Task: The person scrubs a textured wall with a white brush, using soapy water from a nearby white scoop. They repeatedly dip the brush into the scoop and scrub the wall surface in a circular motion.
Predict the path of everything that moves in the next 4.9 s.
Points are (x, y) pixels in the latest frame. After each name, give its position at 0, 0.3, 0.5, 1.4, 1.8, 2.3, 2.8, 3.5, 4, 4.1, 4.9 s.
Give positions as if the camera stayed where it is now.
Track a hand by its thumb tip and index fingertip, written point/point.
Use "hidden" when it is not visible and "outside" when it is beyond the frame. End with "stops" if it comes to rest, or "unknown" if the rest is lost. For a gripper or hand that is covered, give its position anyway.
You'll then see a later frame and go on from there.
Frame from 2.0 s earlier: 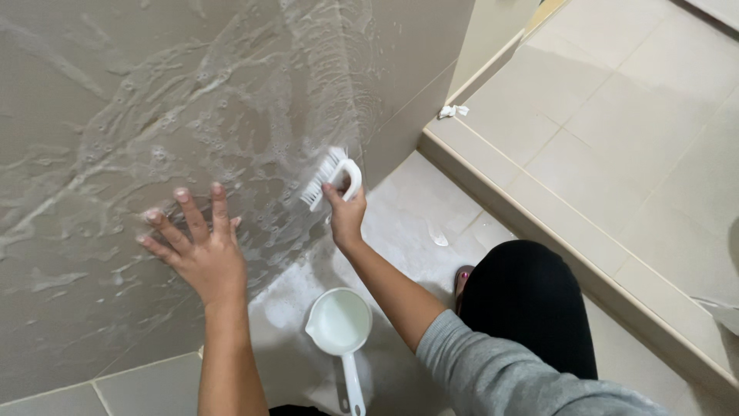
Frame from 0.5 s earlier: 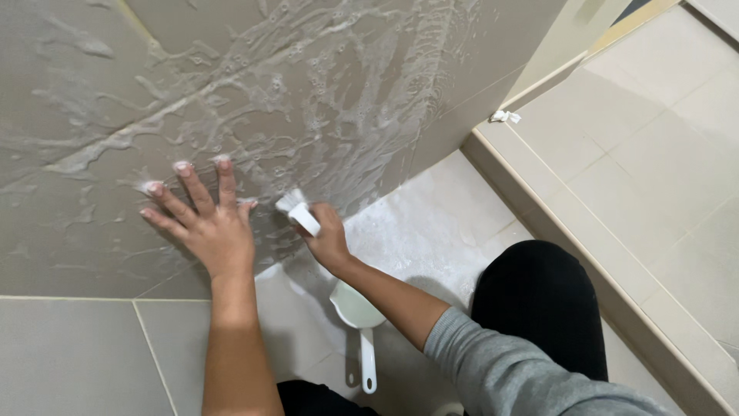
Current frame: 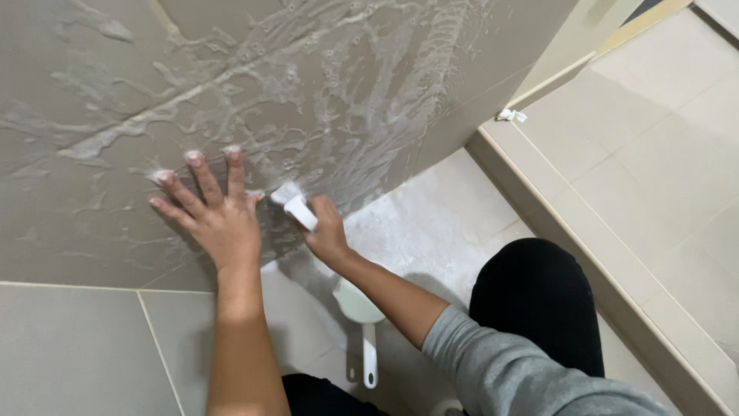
white scrub brush: (294, 205) (305, 211) (304, 190) (332, 129) (276, 121) (283, 102) (273, 106) (371, 281) (367, 282) (366, 282) (359, 284)
left hand: (250, 197)/(238, 148) (249, 197)/(240, 148) (251, 196)/(239, 148) (250, 192)/(241, 142) (234, 193)/(213, 146) (221, 202)/(189, 152) (232, 196)/(193, 147) (251, 191)/(214, 146) stops
right hand: (294, 218)/(307, 205) (296, 221)/(312, 208) (294, 205)/(313, 191) (303, 155)/(335, 136) (267, 151)/(299, 127) (261, 133)/(297, 115) (255, 142)/(287, 120) (359, 284)/(371, 259) (355, 290)/(358, 286) (354, 290)/(357, 286) (351, 284)/(356, 269)

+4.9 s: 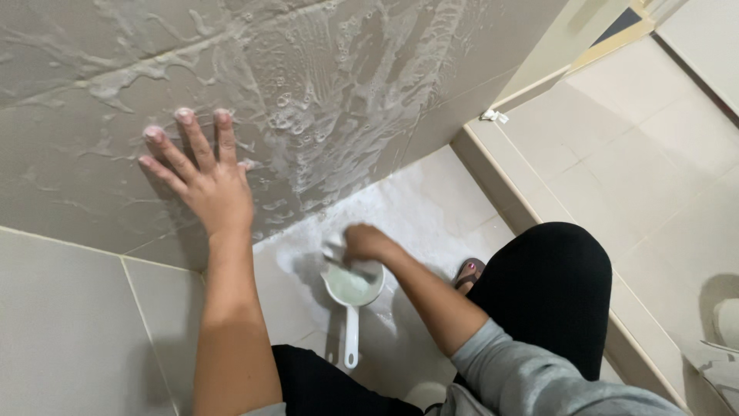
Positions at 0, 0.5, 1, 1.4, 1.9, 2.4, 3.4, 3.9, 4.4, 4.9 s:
white scrub brush: (350, 262) (314, 108) (306, 63) (295, 74) (306, 50) (295, 69) (275, 149) (280, 168) (292, 183) (318, 179)
left hand: (252, 163)/(221, 113) (241, 167)/(226, 104) (239, 166)/(229, 107) (238, 162)/(222, 110) (237, 162)/(228, 107) (240, 164)/(226, 107) (238, 162)/(229, 107) (246, 161)/(228, 106) stops
right hand: (342, 262)/(347, 248) (314, 116)/(328, 92) (294, 86)/(313, 65) (297, 96)/(305, 73) (288, 77)/(314, 53) (285, 103)/(304, 82) (285, 168)/(292, 149) (293, 183)/(295, 165) (302, 190)/(305, 181) (323, 183)/(324, 183)

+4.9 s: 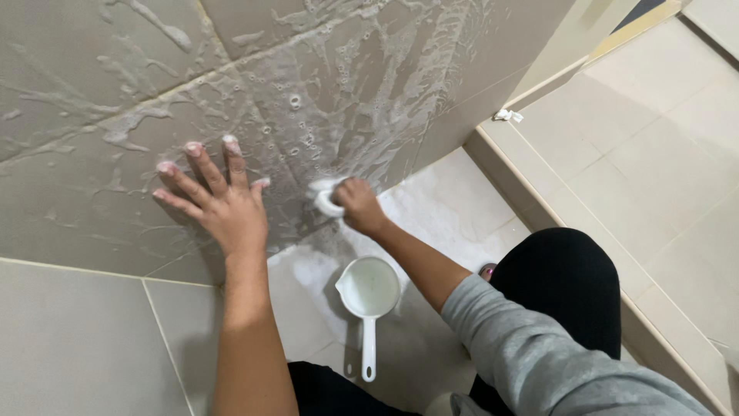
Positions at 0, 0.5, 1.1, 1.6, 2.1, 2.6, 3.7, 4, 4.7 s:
white scrub brush: (328, 196) (347, 182) (393, 108) (335, 133) (340, 140) (364, 126) (377, 74) (376, 83) (413, 36)
left hand: (255, 184)/(233, 134) (255, 185)/(230, 134) (256, 183)/(231, 134) (259, 186)/(230, 134) (257, 185)/(229, 133) (257, 185)/(229, 133) (277, 169)/(261, 115) (289, 169)/(263, 111) (324, 154)/(303, 97)
right hand: (333, 199)/(335, 199) (352, 190)/(352, 182) (376, 126)/(396, 118) (333, 150)/(351, 134) (345, 148)/(358, 137) (362, 139)/(379, 126) (367, 100)/(384, 84) (380, 91)/(389, 87) (417, 52)/(437, 24)

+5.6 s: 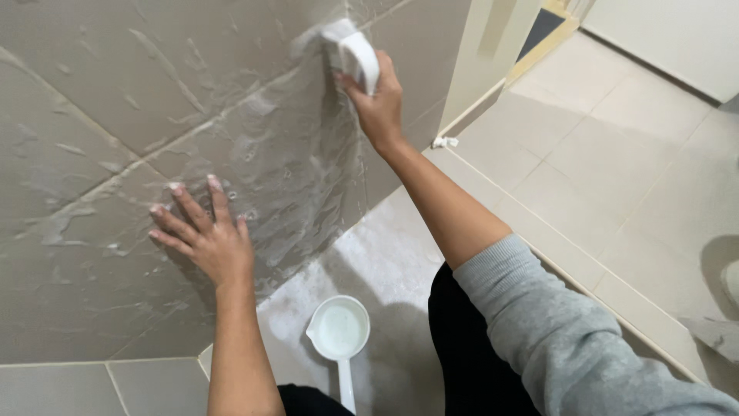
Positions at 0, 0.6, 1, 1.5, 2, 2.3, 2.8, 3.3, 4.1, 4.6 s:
white scrub brush: (352, 54) (337, 58) (304, 82) (298, 111) (290, 104) (238, 156) (231, 153) (224, 135) (203, 158) (200, 168)
left hand: (245, 220)/(210, 179) (243, 225)/(214, 183) (244, 223)/(213, 183) (231, 230)/(217, 184) (230, 231)/(218, 186) (231, 232)/(215, 187) (235, 233)/(195, 195) (219, 235)/(165, 209) (205, 250)/(165, 212) (213, 245)/(165, 212)
right hand: (337, 76)/(356, 59) (330, 85)/(351, 64) (309, 102)/(325, 81) (297, 126)/(309, 109) (279, 127)/(296, 106) (242, 172)/(250, 153) (237, 169)/(246, 148) (224, 162)/(235, 143) (204, 180)/(210, 158) (195, 197)/(215, 174)

